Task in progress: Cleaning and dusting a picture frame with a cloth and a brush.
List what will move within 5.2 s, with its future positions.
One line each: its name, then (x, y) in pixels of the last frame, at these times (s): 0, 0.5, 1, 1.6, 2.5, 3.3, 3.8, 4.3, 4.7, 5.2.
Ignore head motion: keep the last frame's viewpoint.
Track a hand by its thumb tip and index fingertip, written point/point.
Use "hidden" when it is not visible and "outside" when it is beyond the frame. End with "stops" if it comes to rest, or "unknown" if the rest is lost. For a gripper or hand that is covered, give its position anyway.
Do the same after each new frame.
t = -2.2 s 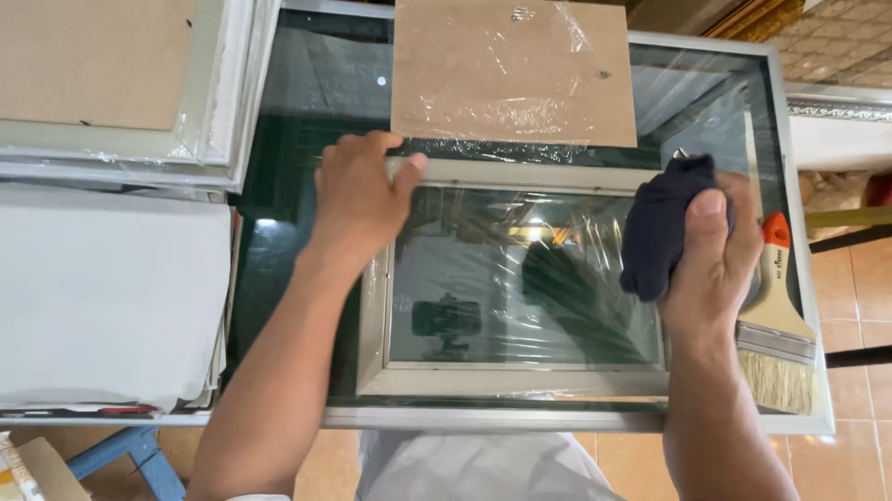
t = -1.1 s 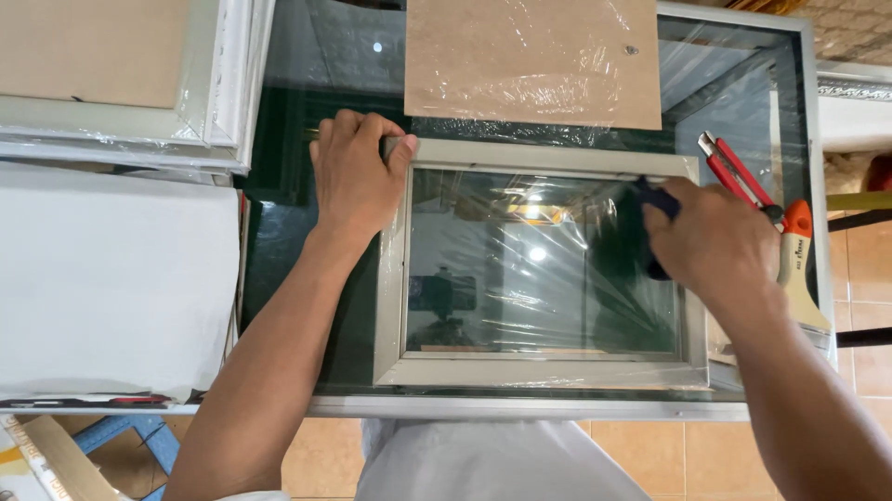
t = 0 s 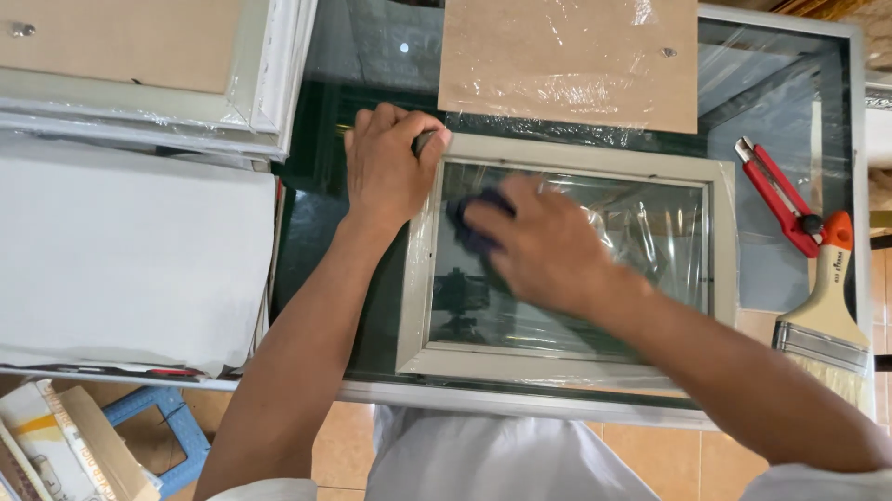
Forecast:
dark navy cloth: (481, 220) (492, 299) (601, 206) (684, 270) (486, 235) (445, 167) (444, 290) (588, 203) (700, 253) (520, 311)
right hand: (490, 246)/(469, 212) (508, 335)/(471, 298) (601, 232)/(618, 193) (673, 286)/(707, 255) (487, 273)/(498, 267) (460, 185)/(455, 151) (459, 309)/(447, 288) (595, 203)/(595, 187) (692, 252)/(683, 226) (534, 339)/(526, 324)

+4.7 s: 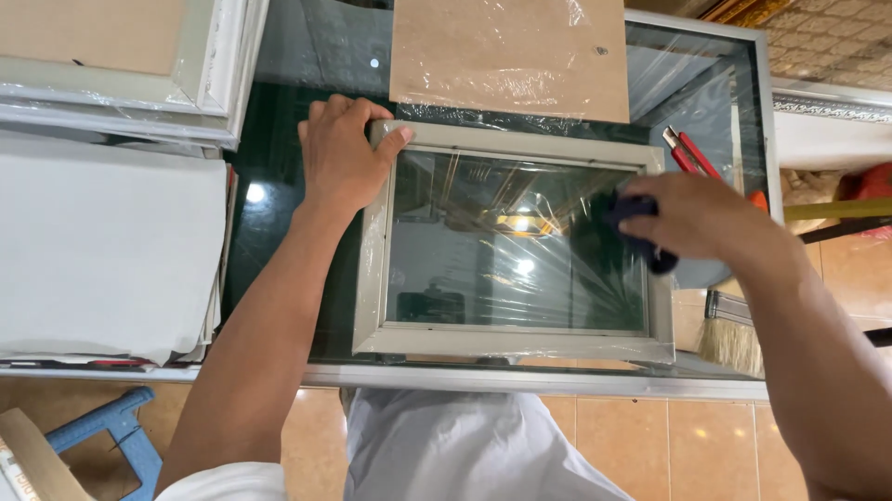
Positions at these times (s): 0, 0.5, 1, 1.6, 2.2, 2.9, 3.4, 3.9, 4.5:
dark navy cloth: (641, 230) (478, 288) (635, 268) (605, 245) (459, 206) (420, 186) (462, 204) (637, 230) (580, 242)
right hand: (633, 228)/(625, 206) (492, 313)/(484, 300) (661, 289)/(639, 262) (618, 269)/(610, 238) (478, 220)/(460, 198) (439, 192)/(415, 167) (484, 208)/(462, 187) (650, 250)/(642, 222) (602, 258)/(579, 233)

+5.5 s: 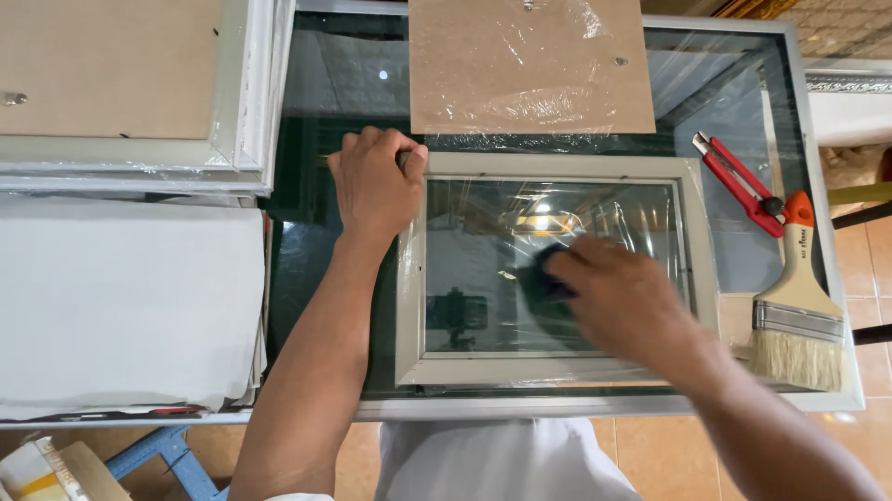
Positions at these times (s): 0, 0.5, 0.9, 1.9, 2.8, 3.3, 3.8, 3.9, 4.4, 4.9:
dark navy cloth: (555, 271) (673, 301) (429, 288) (587, 296) (659, 240) (547, 217) (449, 192) (460, 199) (529, 209) (658, 228)
right hand: (575, 297)/(554, 274) (692, 325)/(679, 292) (443, 314)/(428, 302) (600, 319)/(580, 299) (670, 261)/(657, 227) (562, 240)/(546, 213) (465, 205)/(454, 186) (478, 215)/(468, 186) (540, 226)/(546, 200) (656, 243)/(673, 221)

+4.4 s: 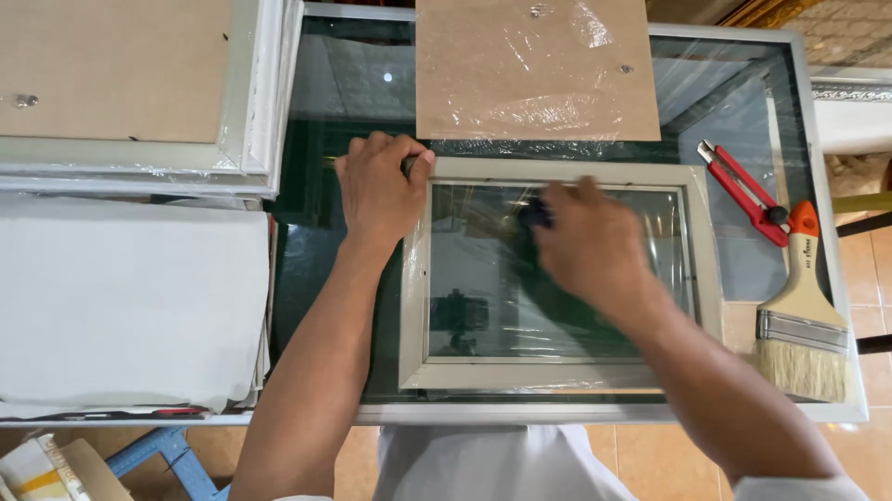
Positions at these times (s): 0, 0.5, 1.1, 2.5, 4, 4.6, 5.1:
dark navy cloth: (534, 216) (663, 237) (538, 227) (439, 275) (432, 229) (540, 216) (677, 226)
right hand: (544, 233)/(551, 207) (661, 252)/(678, 231) (537, 251)/(553, 217) (447, 305)/(449, 257) (439, 257)/(448, 228) (539, 239)/(562, 217) (673, 240)/(693, 218)

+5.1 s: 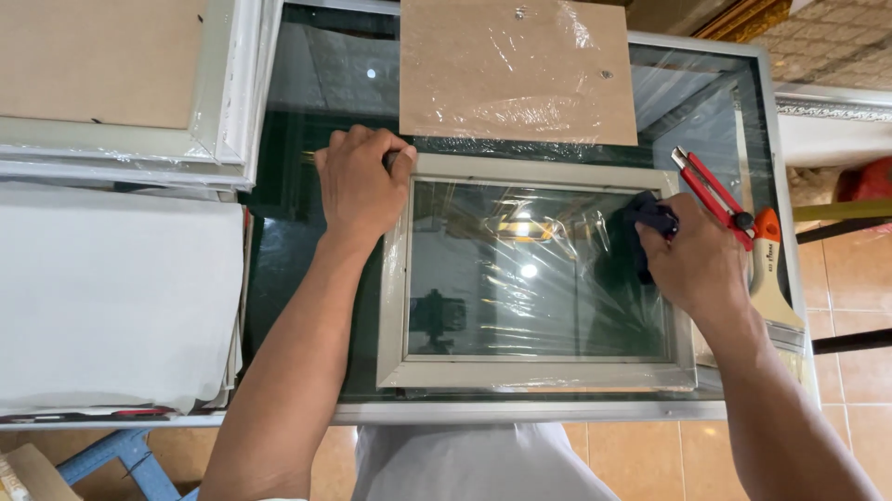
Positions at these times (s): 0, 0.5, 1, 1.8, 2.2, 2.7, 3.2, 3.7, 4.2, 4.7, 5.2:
dark navy cloth: (649, 223) (433, 196) (453, 191) (499, 328) (515, 226) (559, 190) (592, 264) (603, 324) (627, 342) (649, 273) (647, 226)
left hand: (411, 155)/(406, 158) (411, 155)/(404, 157) (404, 151)/(401, 156) (407, 142)/(392, 114) (502, 197)/(496, 156) (531, 217)/(513, 155) (644, 293)/(624, 236) (587, 341)/(607, 318) (614, 358)/(629, 340) (643, 286)/(643, 254) (647, 233)/(644, 206)
right hand: (646, 236)/(664, 215) (440, 218)/(431, 190) (459, 207)/(451, 181) (533, 360)/(490, 319) (542, 255)/(525, 205) (572, 215)/(562, 163) (591, 276)/(584, 230) (643, 173)/(630, 163) (655, 169)/(633, 163) (697, 147)/(636, 154) (700, 147)/(637, 154)

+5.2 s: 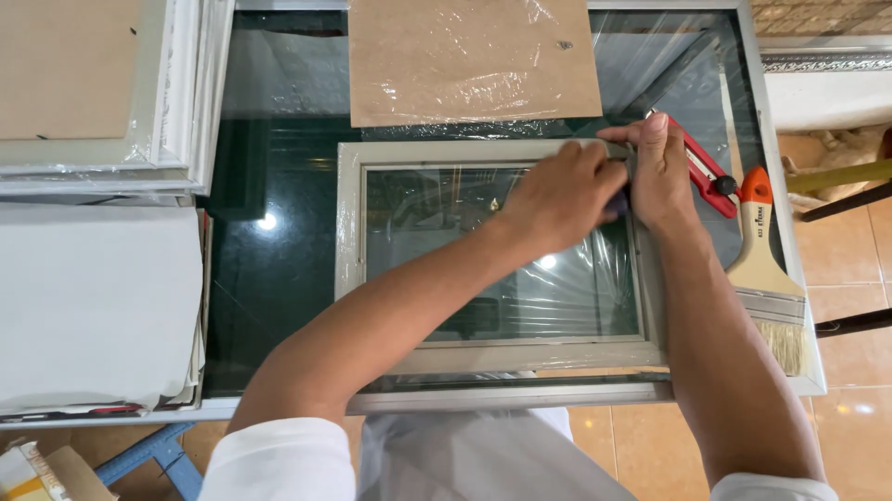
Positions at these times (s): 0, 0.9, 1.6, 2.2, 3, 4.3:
dark navy cloth: (615, 200) (563, 257) (511, 178) (486, 180) (493, 319) (483, 314)
left hand: (615, 207)/(610, 179) (551, 269)/(555, 242) (509, 190)/(504, 160) (487, 194)/(481, 166) (489, 345)/(484, 306) (470, 325)/(479, 300)
right hand: (659, 112)/(602, 127) (589, 155)/(601, 140) stops

